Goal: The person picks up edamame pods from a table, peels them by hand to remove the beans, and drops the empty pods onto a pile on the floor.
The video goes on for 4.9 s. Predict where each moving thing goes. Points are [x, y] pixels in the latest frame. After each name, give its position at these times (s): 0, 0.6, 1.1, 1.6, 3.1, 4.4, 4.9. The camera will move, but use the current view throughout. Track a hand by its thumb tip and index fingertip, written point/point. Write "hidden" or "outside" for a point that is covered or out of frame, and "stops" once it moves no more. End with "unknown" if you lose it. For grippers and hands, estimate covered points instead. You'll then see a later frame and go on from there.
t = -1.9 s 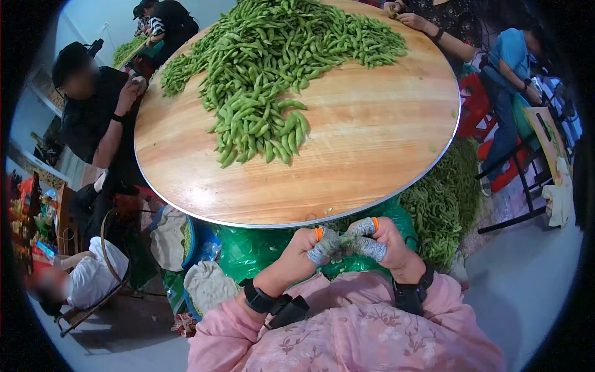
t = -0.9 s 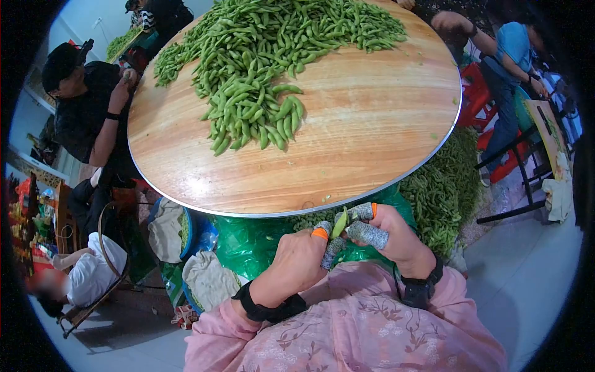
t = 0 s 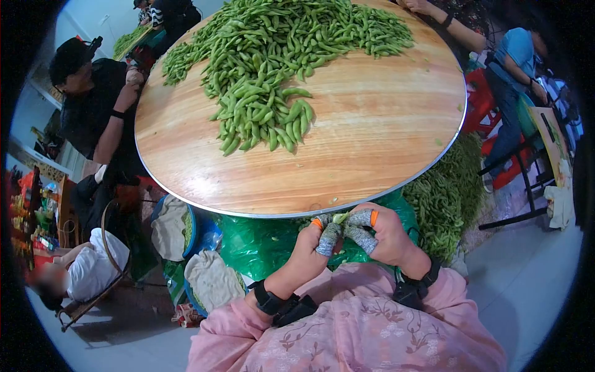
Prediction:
green edamame pod: [339, 221] [333, 225] [329, 231] hidden hidden hidden hidden
green edamame pod: [285, 139] [285, 139] [285, 139] [285, 139] [339, 195] [337, 210] [345, 219]
left hand: [337, 225]/[341, 230] [328, 237]/[334, 224] [328, 236]/[336, 230] [308, 173]/[295, 166] [324, 227]/[324, 210] [329, 220]/[326, 212] [327, 222]/[333, 213]
right hand: [352, 235]/[347, 225] [347, 231]/[342, 224] [344, 241]/[344, 238] [437, 193]/[437, 190] [345, 200]/[343, 206] [348, 216]/[344, 212] [364, 221]/[353, 212]

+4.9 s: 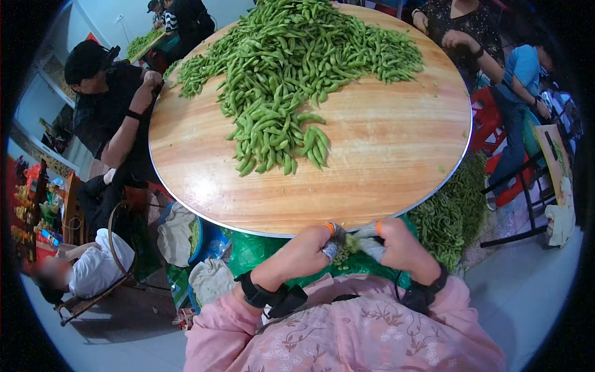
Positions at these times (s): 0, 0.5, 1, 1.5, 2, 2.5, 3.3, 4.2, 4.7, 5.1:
green edamame pod: [313, 160] [324, 176] [334, 191] [357, 218] [356, 221] [357, 224] [345, 234] hidden hidden hidden
green edamame pod: hidden hidden [321, 156] [321, 156] [321, 156] [321, 156] [321, 156] [346, 192] [361, 216] [358, 216]
left hand: [335, 244]/[341, 236] [313, 177]/[310, 174] [324, 201]/[320, 194] [339, 238]/[343, 219] [331, 242]/[338, 224] [348, 238]/[348, 236] [346, 241]/[344, 245] [317, 162]/[312, 161] [345, 222]/[344, 211] [344, 238]/[342, 229]
right hand: [368, 245]/[359, 236] [425, 215]/[424, 204] [374, 222]/[370, 213] [368, 214]/[357, 211] [365, 224]/[355, 226] [362, 226]/[355, 224] [351, 240]/[348, 239] [425, 214]/[426, 201] [364, 215]/[355, 210] [372, 218]/[361, 216]

